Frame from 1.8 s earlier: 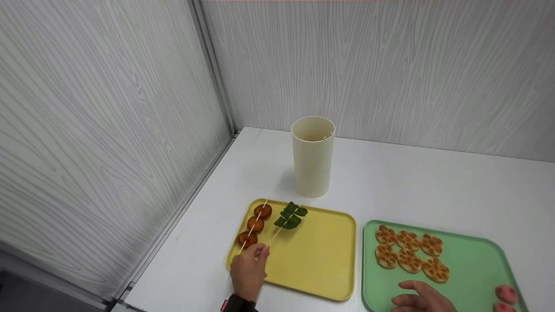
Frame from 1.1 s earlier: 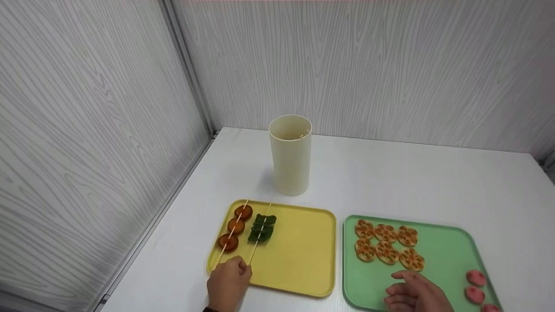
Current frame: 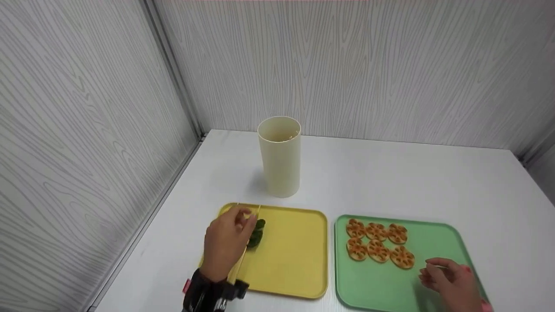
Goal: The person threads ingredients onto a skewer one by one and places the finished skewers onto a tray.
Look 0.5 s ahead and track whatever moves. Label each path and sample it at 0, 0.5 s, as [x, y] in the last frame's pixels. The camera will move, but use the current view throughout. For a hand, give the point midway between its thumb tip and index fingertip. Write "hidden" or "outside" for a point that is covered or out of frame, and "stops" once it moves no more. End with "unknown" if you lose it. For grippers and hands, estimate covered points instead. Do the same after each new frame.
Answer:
left hand: [252, 210] [282, 138]
right hand: [421, 257] [410, 260]

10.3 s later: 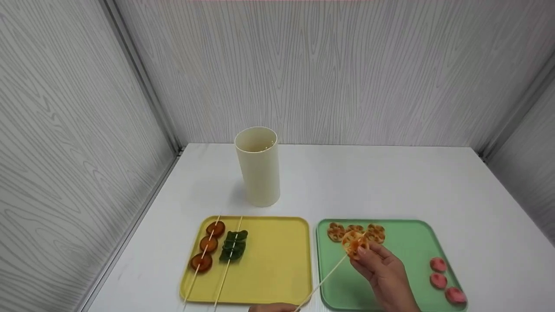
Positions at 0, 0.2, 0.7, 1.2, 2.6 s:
bamboo skewer: [331, 272] [330, 271] [330, 262] [328, 263] [310, 264]
lotus root slice: [355, 244] [349, 249] [327, 266] [315, 281] [296, 288]
left hand: [292, 306] [295, 304] [302, 298] [303, 295] [283, 300]
right hand: [357, 241] [349, 245] [327, 261] [314, 275] [379, 247]

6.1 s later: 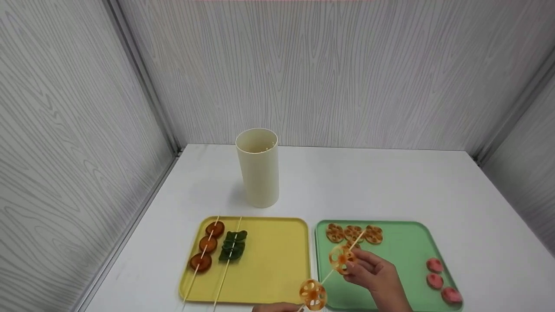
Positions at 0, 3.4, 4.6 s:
bamboo skewer: hidden [318, 269] [332, 274]
lotus root slice: [343, 259] [315, 276] [326, 281]
lotus root slice: [373, 235] [374, 256] [374, 231]
right hand: [345, 251] [367, 249] [378, 224]

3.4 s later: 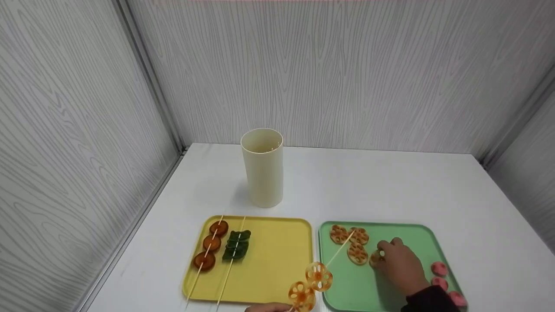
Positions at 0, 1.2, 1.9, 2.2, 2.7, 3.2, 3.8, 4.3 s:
bamboo skewer: [322, 270] [336, 275] [334, 275] [334, 274] [331, 272] stops
lotus root slice: [319, 277] [330, 282] [327, 282] [327, 281] [327, 277] stops
lotus root slice: [378, 258] [380, 233] [373, 235] [368, 239] [350, 251] [342, 259] stops
left hand: [285, 305] [294, 304] [289, 306] [291, 305] [295, 303] [297, 302] [297, 303] [298, 306]
right hand: [371, 251] [383, 226] [377, 225] [370, 228] [354, 242] [346, 249] stops

